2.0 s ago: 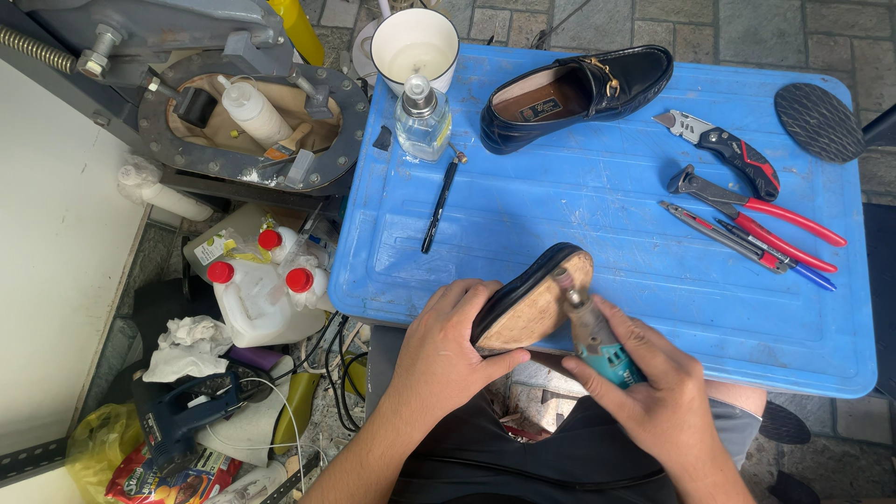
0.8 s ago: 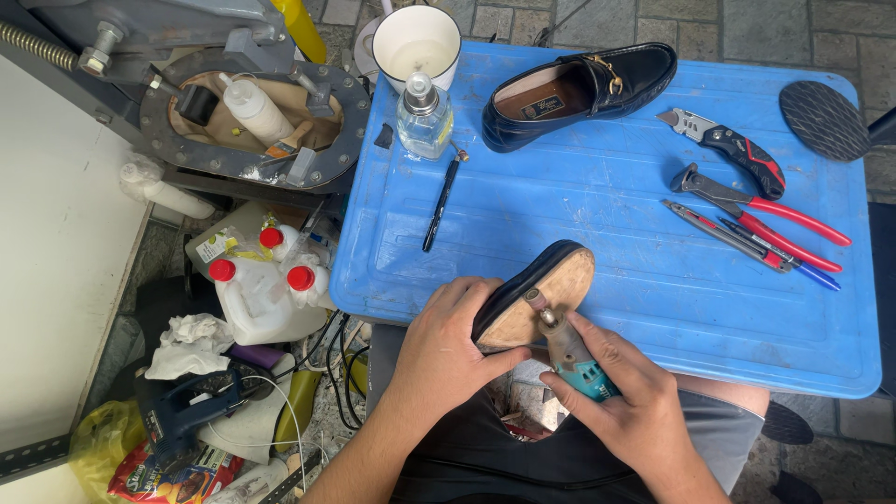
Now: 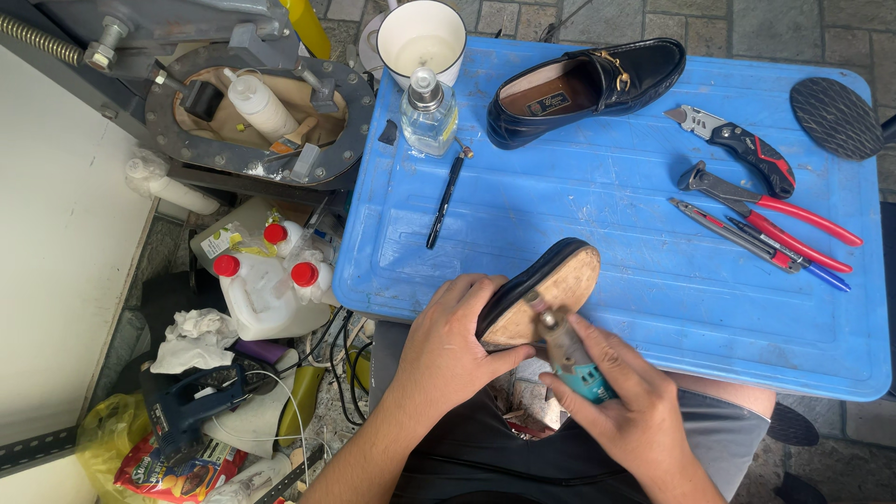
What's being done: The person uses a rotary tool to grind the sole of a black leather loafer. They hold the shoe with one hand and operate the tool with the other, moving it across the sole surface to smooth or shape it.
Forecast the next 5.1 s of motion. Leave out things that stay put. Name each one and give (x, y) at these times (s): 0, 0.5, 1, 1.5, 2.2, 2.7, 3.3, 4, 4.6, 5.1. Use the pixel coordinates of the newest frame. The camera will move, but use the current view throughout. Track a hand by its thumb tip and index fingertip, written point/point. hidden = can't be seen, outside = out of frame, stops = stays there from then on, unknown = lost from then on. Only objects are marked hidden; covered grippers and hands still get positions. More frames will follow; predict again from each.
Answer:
black leather loafer: (536, 297) (535, 296) (533, 297) (491, 323) (467, 347) (463, 348) (460, 252) (559, 268) (574, 254) (576, 260)
teal rotary tool: (582, 374) (582, 369) (624, 346) (629, 358) (623, 350) (620, 351) (668, 357) (644, 346) (631, 342) (619, 397)
left hand: (533, 358)/(504, 288) (532, 357)/(503, 289) (533, 360)/(505, 286) (511, 372)/(474, 322) (489, 383)/(473, 322) (485, 384)/(472, 322) (390, 260)/(383, 227) (563, 315)/(531, 234) (557, 366)/(558, 290) (580, 359)/(570, 276)
right hand: (544, 383)/(578, 314) (542, 377)/(574, 311) (589, 350)/(622, 290) (618, 345)/(616, 291) (620, 331)/(614, 283) (612, 331)/(609, 284) (689, 341)/(675, 294) (633, 344)/(641, 281) (616, 340)/(632, 281) (585, 409)/(596, 342)

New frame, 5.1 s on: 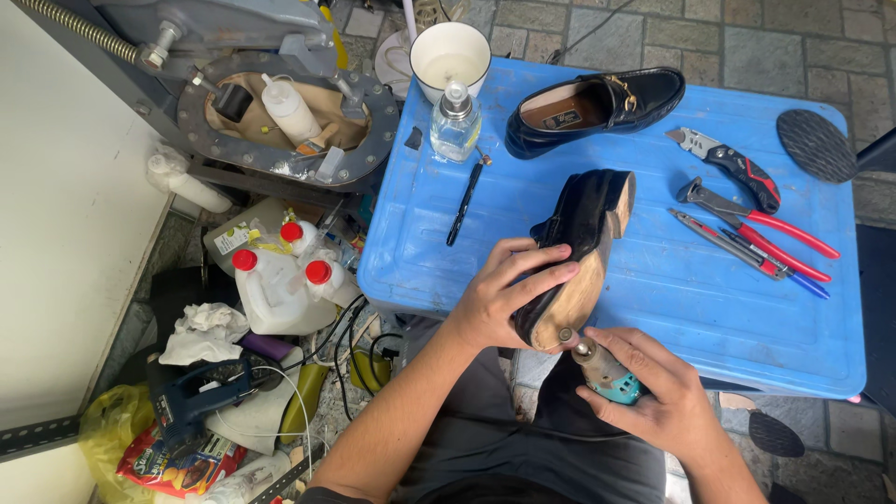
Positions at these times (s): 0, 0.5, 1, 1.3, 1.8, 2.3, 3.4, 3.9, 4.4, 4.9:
black leather loafer: (580, 256) (573, 254) (573, 252) (574, 252) (571, 251) (572, 250) (572, 248) (573, 247) (572, 246) (516, 306)
teal rotary tool: (616, 382) (613, 368) (609, 358) (609, 359) (624, 353) (614, 349) (611, 353) (611, 351) (624, 355) (710, 401)
left hand: (580, 348)/(575, 268) (570, 339)/(566, 260) (570, 341)/(571, 262) (568, 340)/(569, 263) (571, 352)/(567, 260) (568, 358)/(564, 257) (571, 358)/(564, 258) (571, 356)/(564, 258) (572, 356)/(566, 254) (462, 366)/(471, 262)
right hand: (583, 394)/(595, 331) (580, 383)/(597, 324) (578, 375)/(593, 314) (578, 378)/(591, 315) (591, 376)/(601, 308) (584, 375)/(592, 305) (582, 375)/(586, 310) (582, 375)/(585, 305) (595, 375)/(604, 314) (716, 390)/(716, 340)

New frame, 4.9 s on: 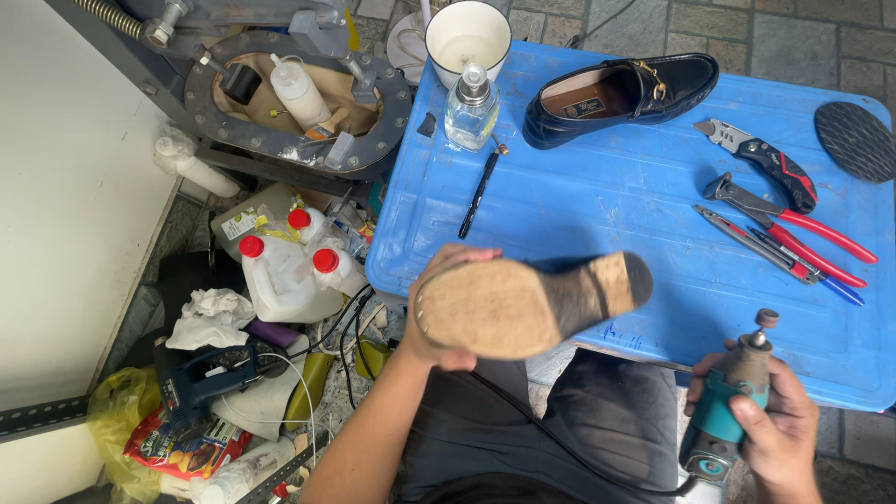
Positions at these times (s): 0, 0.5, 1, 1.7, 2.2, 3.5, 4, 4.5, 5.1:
black leather loafer: (529, 304) (521, 401) (534, 378) (524, 381) (527, 382) (524, 381) (526, 381) (558, 384) (597, 391)
teal rotary tool: (727, 407) (702, 424) (620, 419) (599, 413) (594, 415) (589, 421) (592, 424) (654, 401) (717, 378)
left hand: (472, 364)/(483, 256) (516, 462)/(539, 364) (538, 430)/(553, 342) (528, 432)/(553, 348) (526, 435)/(554, 351) (524, 433)/(550, 351) (526, 433)/(551, 352) (579, 440)/(570, 339) (622, 440)/(587, 341)
right hand: (734, 396)/(735, 344) (689, 432)/(692, 372) (594, 448)/(596, 379) (570, 442)/(574, 371) (565, 442)/(570, 375) (565, 453)/(564, 387) (563, 456)/(561, 386) (634, 408)/(639, 352) (711, 371)/(715, 321)

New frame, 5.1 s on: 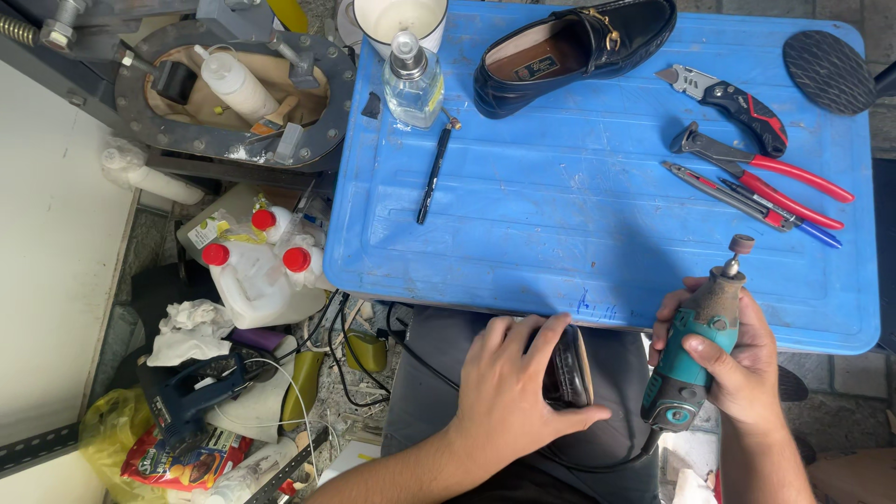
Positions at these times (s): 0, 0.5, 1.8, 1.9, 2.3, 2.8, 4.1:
black leather loafer: (570, 370) (502, 363) (571, 238) (613, 148) (562, 251) stops
teal rotary tool: (696, 343) (691, 339) (669, 328) (669, 327) (665, 327) (652, 309) (631, 304)
left hand: (599, 417)/(556, 319) (505, 320)/(511, 251) (662, 195)/(614, 131) (615, 239)/(627, 150) (563, 270)/(573, 183) (561, 274)/(585, 195) (560, 271)/(586, 196)
right hand: (688, 337)/(692, 282) (678, 331)/(686, 278) (678, 317)/(683, 258) (675, 318)/(681, 261) (638, 325)/(682, 268) (602, 323)/(647, 253) (587, 316)/(628, 249)

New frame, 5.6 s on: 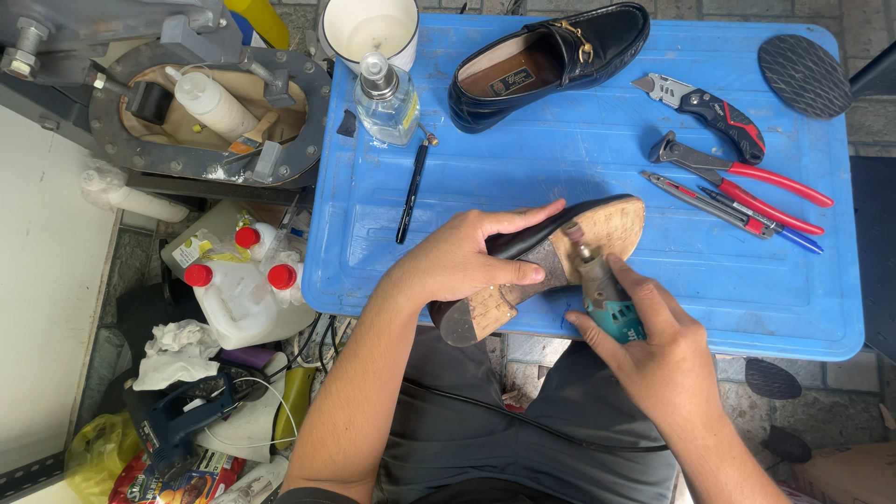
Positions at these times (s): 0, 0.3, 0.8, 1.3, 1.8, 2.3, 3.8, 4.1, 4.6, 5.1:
black leather loafer: (540, 265) (541, 265) (540, 263) (542, 266) (542, 267) (542, 267) (543, 265) (543, 265) (537, 249) (543, 242)
teal rotary tool: (615, 312) (613, 314) (619, 309) (638, 310) (631, 308) (622, 313) (622, 312) (625, 311) (662, 319) (666, 317)
left hand: (545, 282)/(568, 202) (547, 282)/(571, 202) (539, 283)/(561, 207) (547, 287)/(565, 207) (549, 287)/(568, 208) (549, 288)/(567, 206) (549, 287)/(568, 207) (549, 286)/(569, 205) (539, 248)/(584, 204) (539, 219)/(568, 200)
right hand: (570, 321)/(614, 257) (569, 322)/(611, 258) (576, 314)/(626, 255) (590, 311)/(642, 254) (586, 313)/(636, 253) (578, 327)/(619, 257) (579, 325)/(622, 254) (581, 322)/(624, 256) (627, 330)/(654, 265) (642, 320)/(656, 267)

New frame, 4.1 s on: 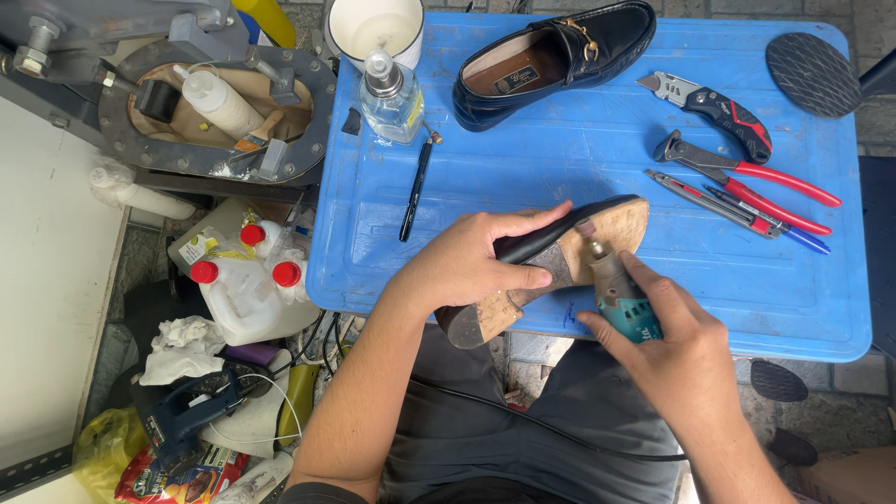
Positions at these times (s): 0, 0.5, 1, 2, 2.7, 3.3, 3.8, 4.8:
black leather loafer: (546, 265) (540, 248) (546, 241) (548, 242) (544, 239) (553, 215) (558, 211) (555, 200)
teal rotary tool: (629, 311) (666, 319) (671, 318) (674, 318) (675, 319) (689, 312) (693, 310) (672, 316)
left hand: (553, 286)/(572, 204) (542, 248)/(587, 203) (542, 218)/(572, 199) (553, 261)/(575, 201) (533, 277)/(532, 221) (690, 425)/(657, 357) (687, 403)/(642, 340) (656, 413)/(615, 314)
right hand: (584, 322)/(628, 256) (631, 330)/(658, 265) (646, 321)/(660, 267) (678, 323)/(666, 258) (681, 316)/(661, 254) (727, 284)/(685, 241) (734, 280)/(693, 239) (675, 286)/(662, 261)

